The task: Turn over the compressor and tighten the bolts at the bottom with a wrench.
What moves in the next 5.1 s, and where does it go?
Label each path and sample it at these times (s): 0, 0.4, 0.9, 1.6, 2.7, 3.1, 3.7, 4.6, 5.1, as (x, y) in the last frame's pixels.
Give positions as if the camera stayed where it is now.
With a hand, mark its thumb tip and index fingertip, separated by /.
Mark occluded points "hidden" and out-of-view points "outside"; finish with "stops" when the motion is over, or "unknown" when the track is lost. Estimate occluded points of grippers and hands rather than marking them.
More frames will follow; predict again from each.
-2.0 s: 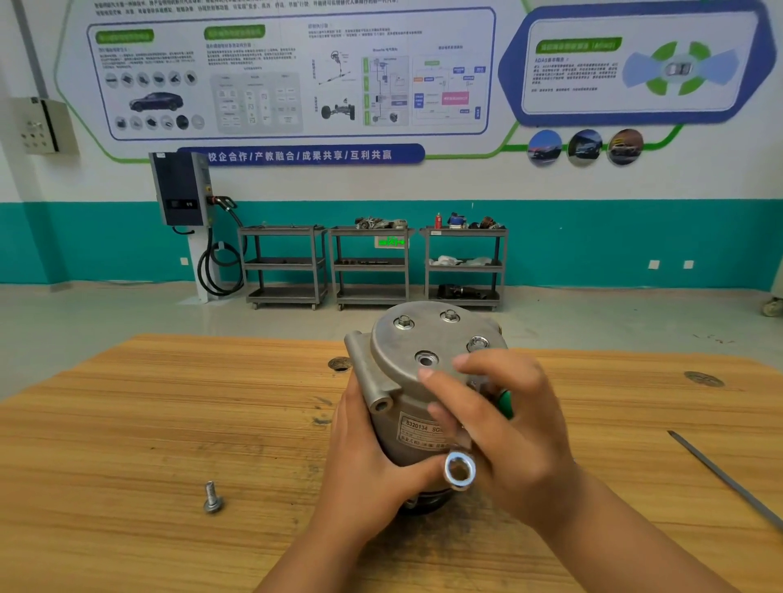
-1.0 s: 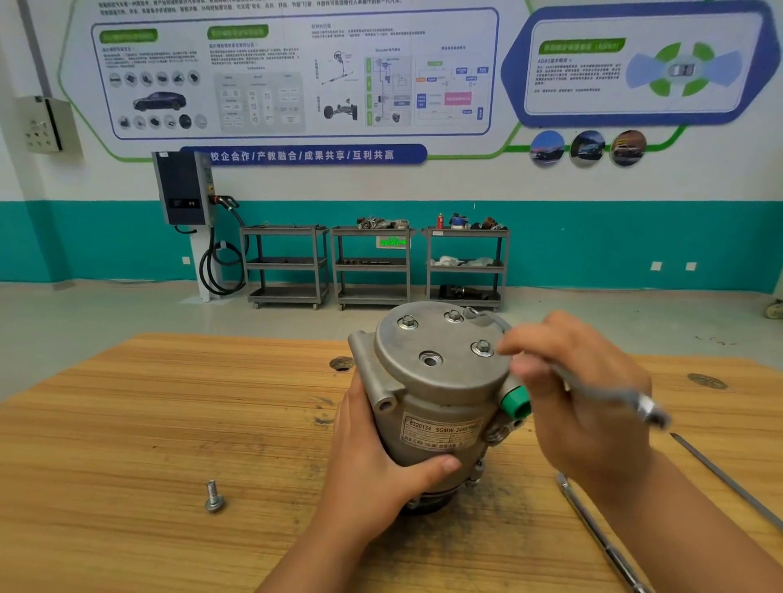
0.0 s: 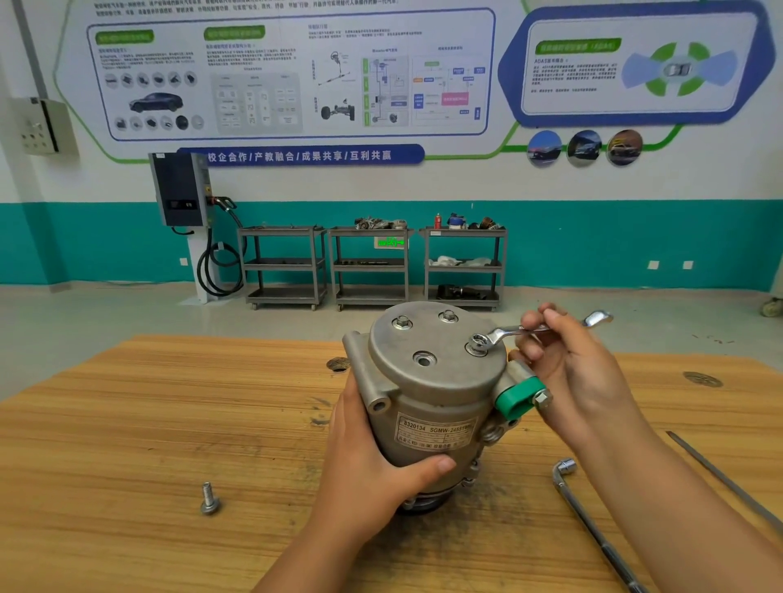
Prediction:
offset double-ended ring wrench: (540, 329) (559, 332) (573, 382) (445, 391) (545, 324) (536, 317) (571, 367) (443, 390) (554, 309)
left hand: (454, 466)/(378, 358) (455, 465)/(379, 358) (456, 466)/(377, 357) (456, 456)/(387, 377) (453, 465)/(376, 361) (453, 465)/(377, 364) (455, 466)/(377, 364) (454, 448)/(390, 382) (454, 464)/(379, 372)
right hand: (541, 310)/(544, 306) (550, 316)/(553, 310) (554, 346)/(549, 344) (436, 376)/(422, 367) (551, 312)/(550, 300) (543, 301)/(535, 294) (572, 329)/(563, 338) (429, 372)/(413, 365) (558, 289)/(559, 283)

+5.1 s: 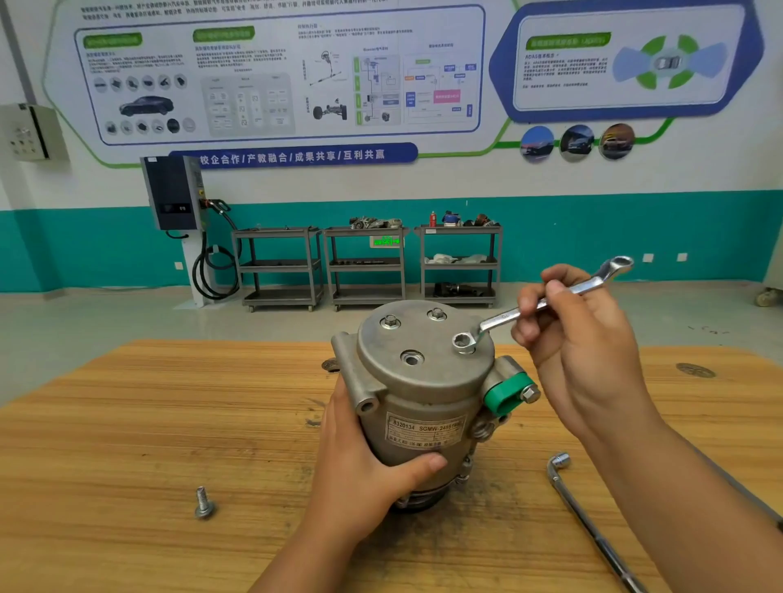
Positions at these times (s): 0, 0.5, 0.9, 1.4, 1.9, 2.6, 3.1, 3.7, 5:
offset double-ended ring wrench: (541, 304) (531, 319) (550, 341) (553, 339) (597, 310) (487, 338) stops
silver hex bolt: (203, 504) (203, 504) (203, 504) (203, 504) (203, 504) (203, 504) (267, 478) (332, 452) (389, 340)
left hand: (445, 461)/(371, 371) (447, 463)/(367, 361) (447, 461)/(369, 361) (451, 462)/(364, 359) (457, 466)/(364, 351) (354, 402)/(356, 356) (234, 471)/(236, 455) (324, 451)/(333, 443) (396, 350)/(431, 325)
right hand: (544, 284)/(544, 278) (537, 305)/(536, 298) (574, 311)/(557, 323) (576, 313)/(552, 324) (617, 296)/(613, 301) (455, 340)/(438, 299) (456, 337)/(439, 307) (454, 326)/(437, 312) (455, 337)/(433, 321)

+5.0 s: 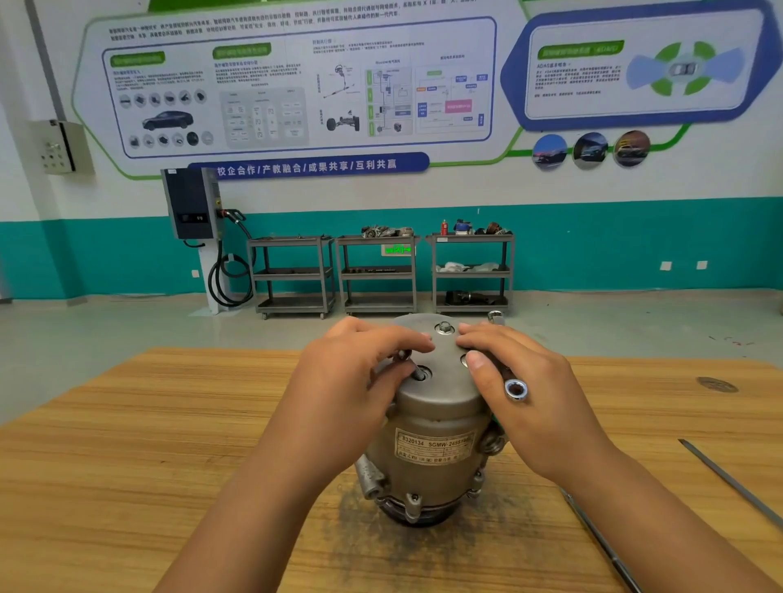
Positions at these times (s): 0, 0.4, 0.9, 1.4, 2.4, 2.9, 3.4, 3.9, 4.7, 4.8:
offset double-ended ring wrench: (504, 355) (507, 354) (508, 352) (528, 341) (544, 358) (530, 416) (485, 445) (415, 458) (423, 423) (483, 420)
silver hex bolt: (403, 356) (421, 361) (432, 362) (436, 361) (437, 364) (429, 367) (430, 366) (426, 367) (448, 355) (441, 376)
left hand: (409, 364)/(444, 340) (429, 370)/(457, 342) (432, 369)/(449, 347) (434, 371)/(419, 306) (443, 432)/(397, 346) (436, 433)/(388, 348) (441, 425)/(385, 345) (433, 423)/(390, 352) (449, 442)/(405, 359) (447, 446)/(398, 359)
right hand: (468, 352)/(445, 335) (473, 350)/(447, 336) (482, 353)/(455, 334) (516, 345)/(485, 309) (534, 341)/(483, 328) (517, 379)/(475, 362) (444, 395)/(431, 377) (416, 412)/(403, 382) (435, 377)/(419, 364) (449, 377)/(430, 360)

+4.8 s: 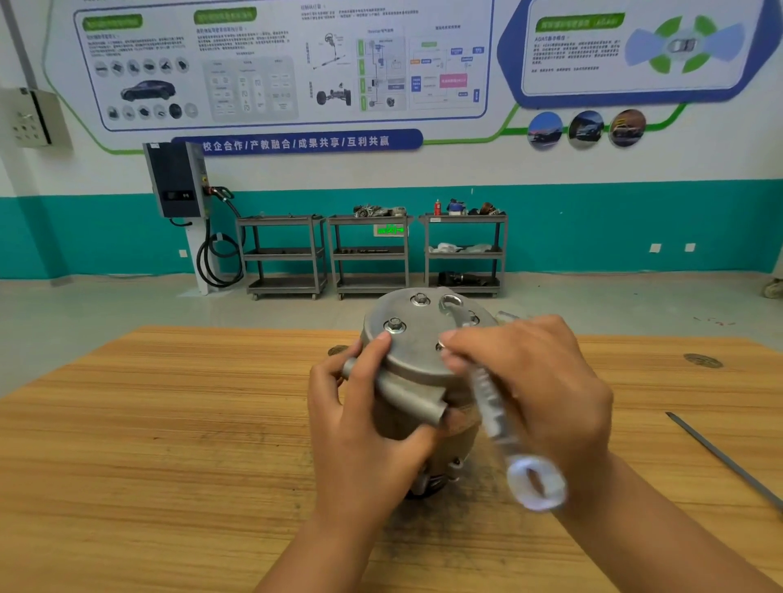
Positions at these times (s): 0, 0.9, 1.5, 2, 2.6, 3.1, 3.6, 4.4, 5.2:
offset double-ended ring wrench: (486, 389) (559, 291) (548, 294) (557, 321) (549, 368) (453, 362) (571, 299) (548, 303) (461, 364)
silver hex bolt: (443, 345) (480, 317) (477, 317) (469, 315) (479, 314) (469, 312) stops
left hand: (446, 418)/(396, 331) (433, 393)/(399, 330) (441, 401)/(399, 334) (439, 399)/(394, 335) (446, 400)/(405, 333) (447, 406)/(395, 342) (442, 401)/(389, 337) (452, 409)/(393, 337) (451, 410)/(393, 338)
right hand: (451, 345)/(432, 329) (553, 274)/(523, 281) (537, 281)/(537, 277) (529, 308)/(519, 298) (508, 330)/(488, 321) (443, 354)/(428, 329) (526, 283)/(497, 276) (553, 294)/(550, 293) (446, 354)/(439, 324)

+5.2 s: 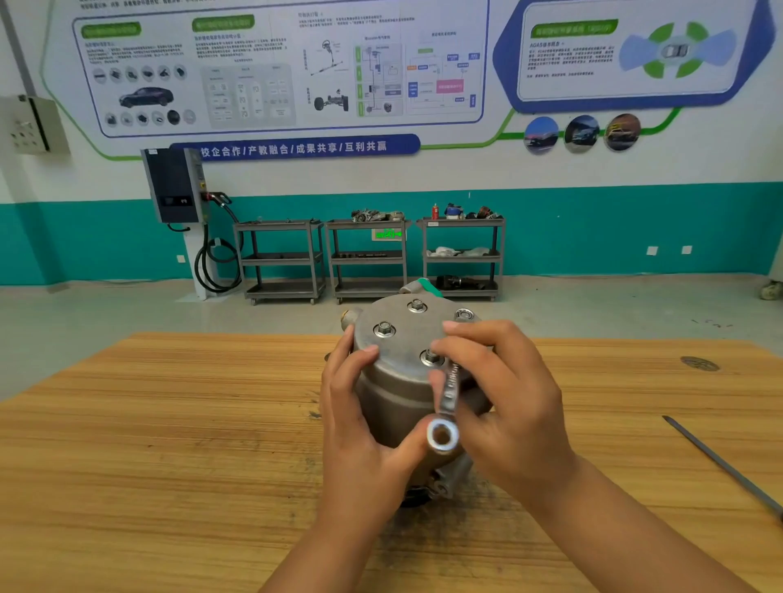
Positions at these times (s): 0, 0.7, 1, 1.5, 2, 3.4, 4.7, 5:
offset double-ended ring wrench: (454, 370) (595, 270) (554, 287) (541, 308) (550, 364) (544, 303) (561, 342) (503, 375)
right hand: (438, 360)/(432, 330) (570, 266)/(573, 249) (542, 283)/(542, 270) (545, 299)/(534, 293) (525, 335)/(508, 335) (545, 295)/(543, 288) (551, 315)/(535, 319) (476, 343)/(478, 322)

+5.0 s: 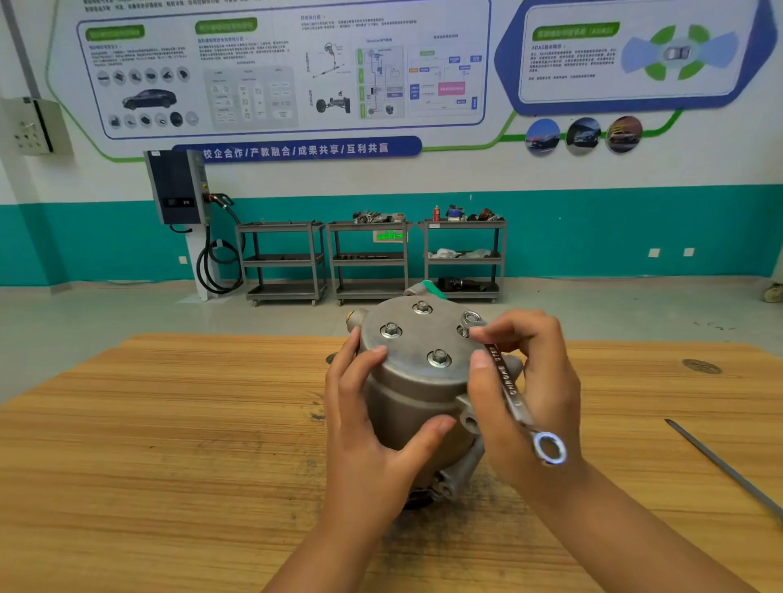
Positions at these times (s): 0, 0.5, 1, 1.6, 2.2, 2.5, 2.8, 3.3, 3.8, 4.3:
offset double-ended ring wrench: (505, 378) (462, 362) (543, 294) (561, 303) (557, 349) (504, 376) (438, 365) (563, 288) (545, 288) (539, 299)
left hand: (455, 422)/(396, 346) (452, 421)/(391, 349) (442, 416)/(384, 344) (448, 418)/(392, 345) (446, 415)/(390, 343) (448, 414)/(389, 343) (449, 420)/(391, 348) (435, 413)/(386, 340) (382, 392)/(360, 339) (407, 399)/(378, 340)
right hand: (478, 345)/(480, 325) (445, 348)/(439, 329) (554, 279)/(547, 278) (568, 288)/(555, 290) (557, 325)/(516, 314) (477, 367)/(462, 343) (436, 359)/(423, 335) (540, 265)/(514, 271) (563, 268)/(555, 270) (559, 279)/(550, 282)

